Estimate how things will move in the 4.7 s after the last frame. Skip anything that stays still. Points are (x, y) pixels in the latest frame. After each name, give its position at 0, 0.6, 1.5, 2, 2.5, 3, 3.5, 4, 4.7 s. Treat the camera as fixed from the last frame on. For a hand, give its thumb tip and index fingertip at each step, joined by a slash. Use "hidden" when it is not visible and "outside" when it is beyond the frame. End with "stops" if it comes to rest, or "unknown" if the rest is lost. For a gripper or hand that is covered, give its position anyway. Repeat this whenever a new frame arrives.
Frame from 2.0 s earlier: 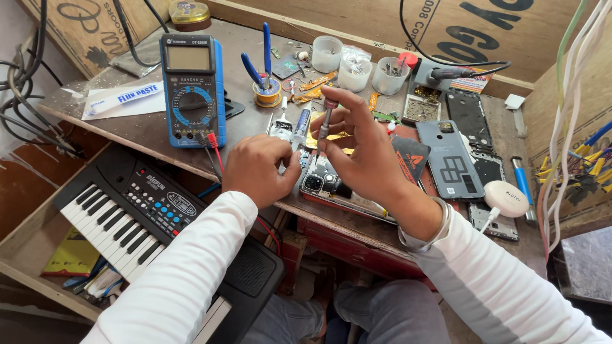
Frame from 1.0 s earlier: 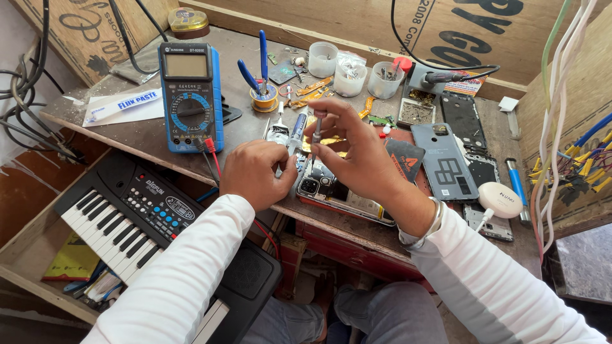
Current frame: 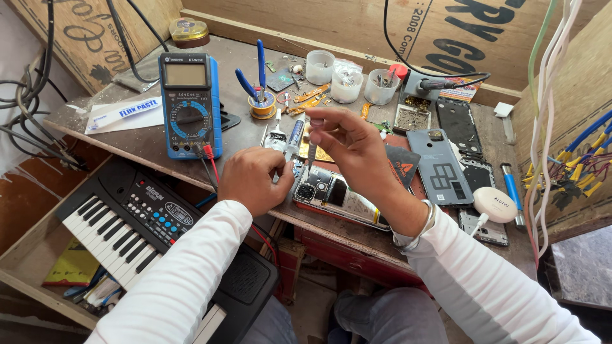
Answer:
precision screwdriver with pink cap: (312, 150) (353, 155) (350, 137) (331, 140) (327, 139) (332, 133) (340, 134) (341, 129) (382, 112)
left hand: (290, 164)/(276, 175) (327, 172)/(314, 181) (328, 173)/(324, 172) (314, 171)/(309, 170) (313, 163)/(308, 162) (316, 156)/(310, 157) (322, 157)/(315, 158) (323, 157)/(316, 158) (341, 147)/(334, 148)
right hand: (313, 138)/(309, 113) (350, 148)/(349, 117) (344, 149)/(353, 103) (320, 149)/(331, 112) (321, 134)/(324, 105) (335, 125)/(333, 105) (340, 124)/(340, 103) (338, 130)/(343, 97) (379, 121)/(383, 76)

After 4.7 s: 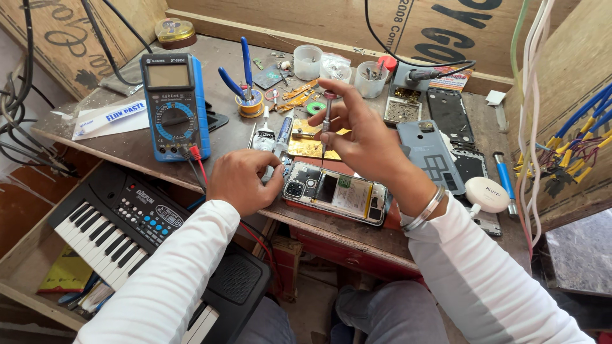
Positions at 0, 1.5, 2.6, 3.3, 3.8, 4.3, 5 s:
precision screwdriver with pink cap: (325, 125) (242, 177) (261, 166) (251, 165) (256, 156) (262, 148) (260, 150)
left hand: (282, 169)/(275, 170) (253, 183)/(245, 174) (251, 157)/(251, 163) (251, 161)/(247, 164) stops
right hand: (324, 137)/(321, 81) (242, 183)/(223, 145) (264, 159)/(254, 131) (253, 161)/(241, 136) (255, 173)/(246, 119) (264, 163)/(253, 113) (260, 166)/(250, 114)

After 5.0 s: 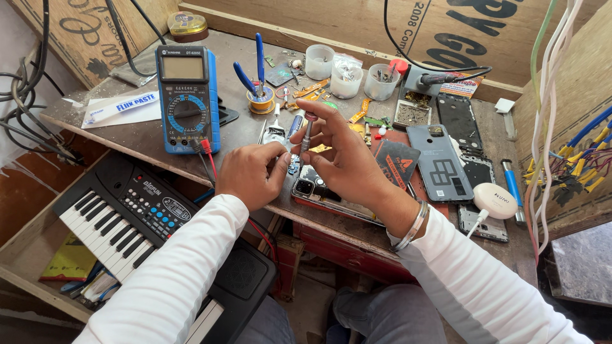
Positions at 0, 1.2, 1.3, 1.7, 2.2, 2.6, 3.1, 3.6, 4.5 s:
precision screwdriver with pink cap: (305, 142) (300, 146) (301, 150) (303, 149) (307, 146) (306, 143) (305, 141) (319, 131) (324, 127)
left hand: (289, 156)/(282, 161) (287, 156)/(280, 161) (290, 156)/(283, 160) (291, 158)/(284, 161) (293, 158)/(285, 162) (292, 154)/(285, 159) (292, 150)/(285, 154) (301, 146)/(293, 150) (306, 142)/(298, 148)
right hand: (303, 160)/(299, 104) (292, 162)/(290, 111) (296, 161)/(291, 110) (299, 160)/(295, 108) (299, 164)/(299, 109) (298, 160)/(296, 108) (304, 154)/(298, 103) (308, 148)/(316, 94) (319, 141)/(320, 85)

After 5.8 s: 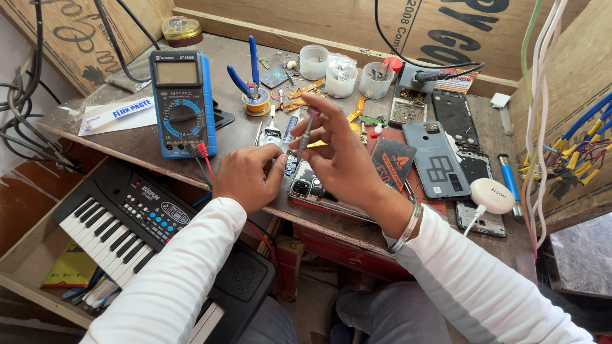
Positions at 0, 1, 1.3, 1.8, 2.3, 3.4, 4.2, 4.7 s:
precision screwdriver with pink cap: (304, 139) (272, 222) (285, 323) outside outside (265, 339) (256, 240) (262, 240)
opened smartphone with exposed internals: (336, 194) (336, 194) (336, 194) (336, 194) (336, 194) (195, 307) (219, 257) (225, 253)
gray-blue phone back cover: (436, 160) (436, 160) (282, 258) (330, 276) outside (550, 316) stops
left hand: (285, 156)/(278, 162) (50, 222)/(56, 223) (38, 266)/(45, 262) (27, 305)/(38, 297) (94, 258)/(99, 255) (158, 230)/(157, 230) (136, 220)/(136, 221) (138, 217)/(138, 218)
right hand: (306, 158)/(304, 97) (261, 233)/(248, 187) (217, 335)/(285, 273) outside/(329, 315) outside outside/(259, 322) (222, 321)/(265, 232) (216, 274)/(252, 237)

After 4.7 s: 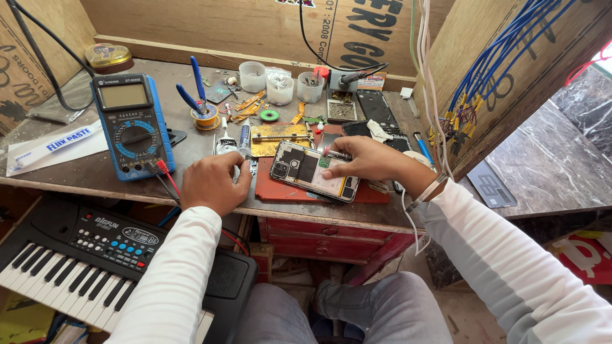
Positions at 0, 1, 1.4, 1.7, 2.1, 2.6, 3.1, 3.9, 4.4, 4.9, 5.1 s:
precision screwdriver with pink cap: (339, 156) (583, 184) (542, 164) (540, 165) (545, 166) (546, 163) (542, 161) (543, 160) (545, 157) outside outside
opened smartphone with exposed internals: (315, 172) (525, 188) (500, 163) (501, 162) (504, 162) (506, 159) (504, 159) (505, 157) (507, 154) (566, 160) (569, 193)
left hand: (246, 164)/(240, 169) (265, 157)/(259, 157) (257, 154)/(251, 156) (257, 153)/(250, 155) (260, 155)/(253, 157) (262, 152)/(255, 154) (262, 152)/(255, 154) (262, 151)/(257, 153) (263, 150)/(256, 151) stops
right hand: (319, 179)/(325, 163) (544, 186)/(558, 187) (517, 162)/(533, 154) (519, 160)/(532, 159) (524, 161)/(538, 161) (527, 151)/(538, 155) (521, 153)/(534, 155) (522, 152)/(533, 150) (524, 151)/(534, 150) (579, 156)/(593, 159) (591, 195)/(601, 194)

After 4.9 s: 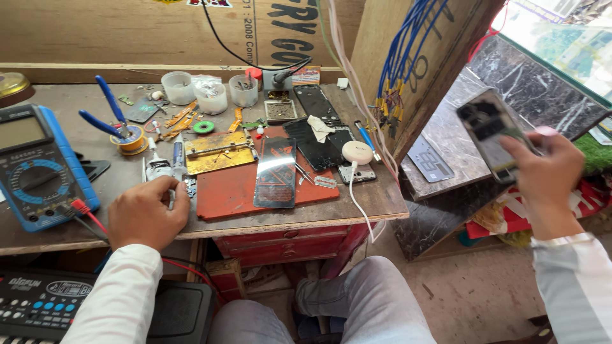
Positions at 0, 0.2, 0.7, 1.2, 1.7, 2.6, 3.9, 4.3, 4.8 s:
precision screwdriver with pink cap: (541, 137) (565, 184) (318, 167) (256, 145) (231, 110) (238, 100) (232, 107) stops
opened smartphone with exposed internals: (496, 136) (504, 167) (290, 192) (257, 180) (269, 168) stops
left hand: (183, 186)/(178, 189) (184, 184)/(179, 191) (183, 186)/(178, 190) (178, 159)/(174, 165) (194, 148)/(190, 155) (221, 126)/(215, 131) stops
right hand: (504, 138)/(517, 139) (520, 175)/(529, 172) (298, 191)/(304, 185) (246, 164)/(256, 149) (234, 119)/(213, 108) (235, 105)/(228, 78) (230, 102)/(218, 88) (230, 101)/(217, 85) (232, 99)/(218, 82)

